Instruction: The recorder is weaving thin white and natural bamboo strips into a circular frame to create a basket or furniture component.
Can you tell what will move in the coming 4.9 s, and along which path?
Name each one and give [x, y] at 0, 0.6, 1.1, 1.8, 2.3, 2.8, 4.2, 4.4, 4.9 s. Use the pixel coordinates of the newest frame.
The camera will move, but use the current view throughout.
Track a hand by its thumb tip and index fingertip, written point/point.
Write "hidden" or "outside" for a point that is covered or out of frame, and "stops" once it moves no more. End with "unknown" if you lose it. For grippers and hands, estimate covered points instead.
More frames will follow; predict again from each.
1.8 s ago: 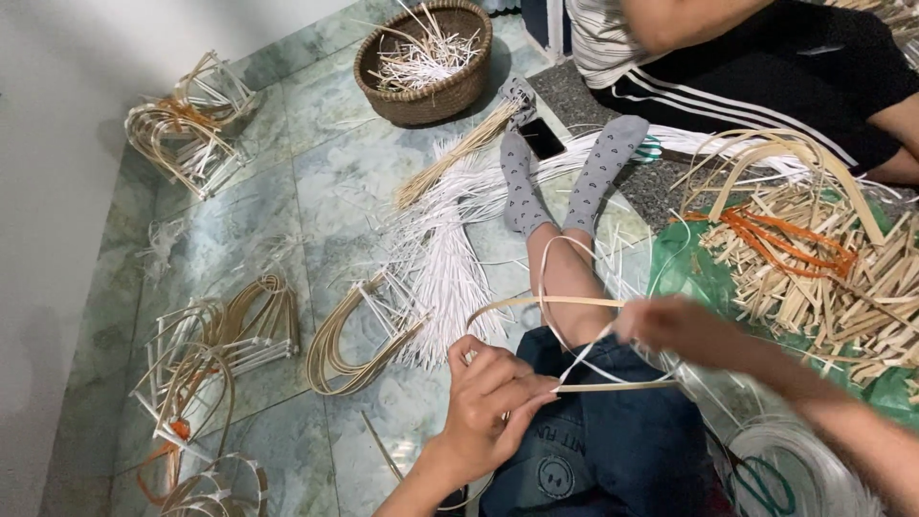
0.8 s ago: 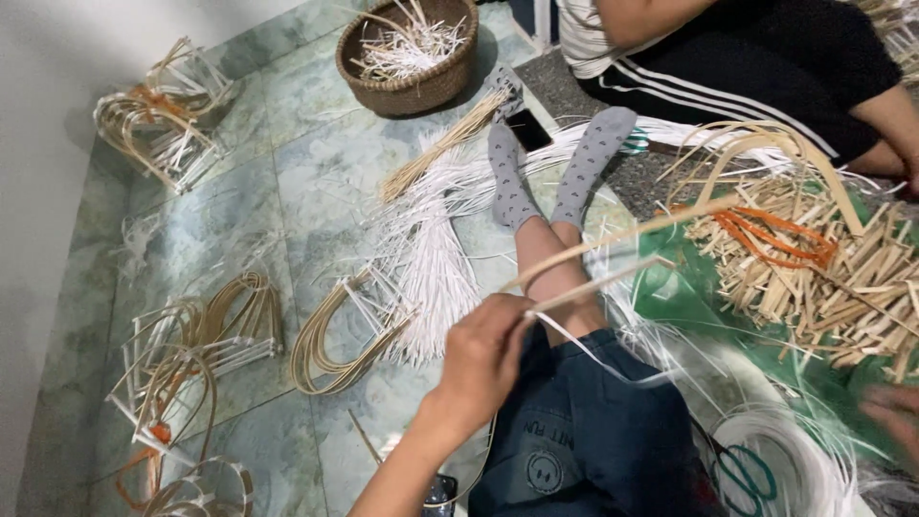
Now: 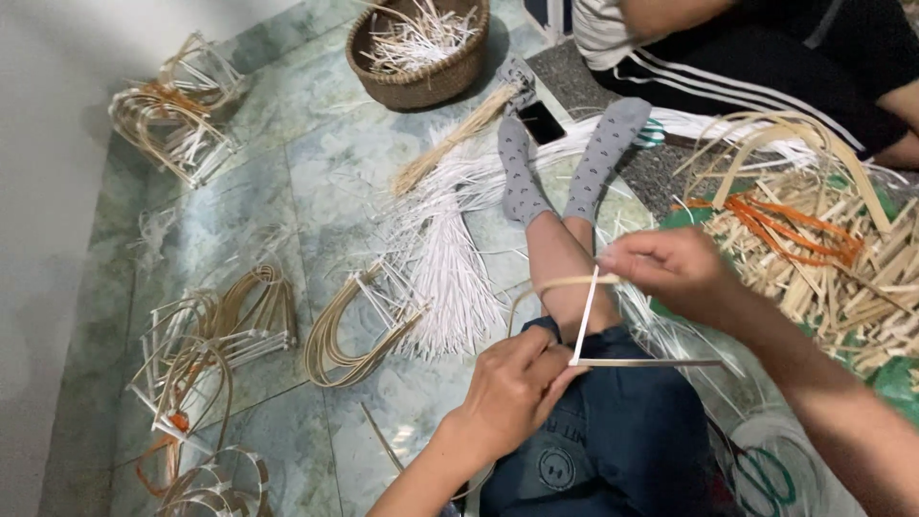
curved bamboo frame with crossbar: [577, 362] [571, 360] [578, 364] [556, 331] [555, 336] [559, 352] [547, 336] [546, 330] [555, 355]
thin white wrapping strip: [587, 310] [581, 307] [582, 303] [579, 364] [579, 347] [591, 348] [569, 341] [554, 349] [561, 346]
left hand: [574, 370]/[566, 356] [565, 370]/[559, 357] [566, 373]/[563, 355] [538, 351]/[546, 320] [538, 356]/[542, 330] [554, 360]/[547, 344] [535, 354]/[536, 333] [523, 356]/[531, 325] [543, 371]/[543, 349]
right hand: [610, 278]/[605, 291] [605, 278]/[601, 291] [602, 274]/[600, 292] [607, 381]/[609, 393] [607, 356]/[604, 362] [607, 335]/[603, 349] [577, 373]/[572, 331] [568, 372]/[554, 368] [588, 329]/[588, 343]

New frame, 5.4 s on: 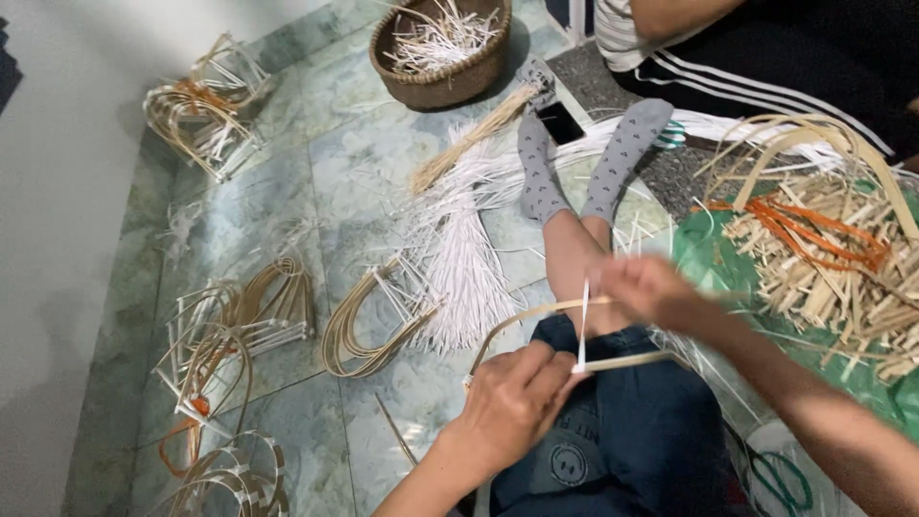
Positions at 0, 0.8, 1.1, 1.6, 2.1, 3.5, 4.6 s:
curved bamboo frame with crossbar: [580, 368] [555, 332] [577, 366] [595, 378] [563, 336] [587, 375] [591, 383]
thin white wrapping strip: [583, 322] [577, 402] [585, 329] [599, 315] [571, 347] [589, 329] [593, 325]
left hand: [577, 376]/[568, 360] [536, 362]/[547, 323] [570, 379]/[568, 358] [590, 387]/[582, 369] [550, 359]/[560, 336] [577, 387]/[569, 369] [587, 393]/[579, 374]
right hand: [599, 285]/[600, 303] [606, 447]/[614, 475] [609, 306]/[606, 325] [619, 275]/[615, 293] [587, 377]/[571, 376] [606, 301]/[608, 333] [617, 314]/[610, 334]

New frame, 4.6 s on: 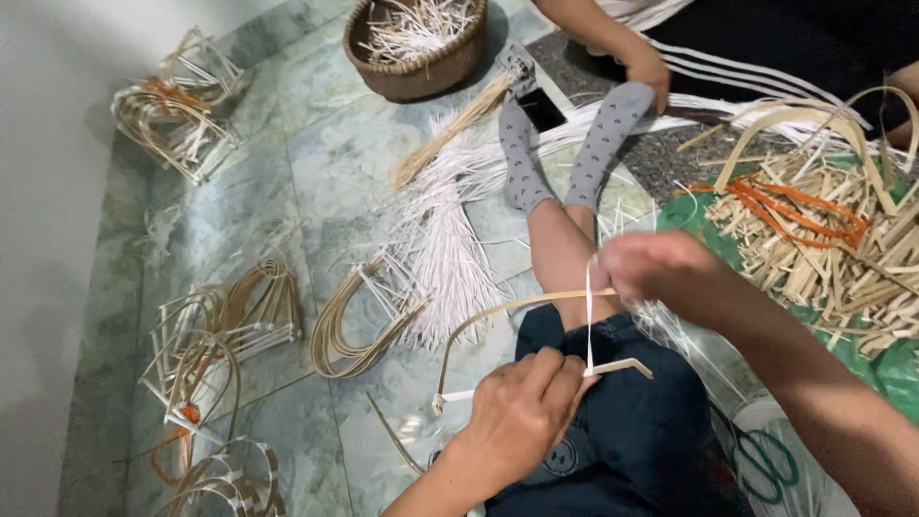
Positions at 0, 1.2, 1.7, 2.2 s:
curved bamboo frame with crossbar: [586, 371] [539, 327] [572, 357] [572, 353]
thin white wrapping strip: [589, 313] [613, 361] [577, 340] [594, 356]
left hand: [582, 381]/[574, 362] [531, 340]/[532, 329] [569, 369]/[564, 356] [553, 378]/[561, 345]
right hand: [612, 301]/[606, 322] [693, 344]/[683, 320] [594, 335]/[586, 337] [610, 363]/[601, 385]

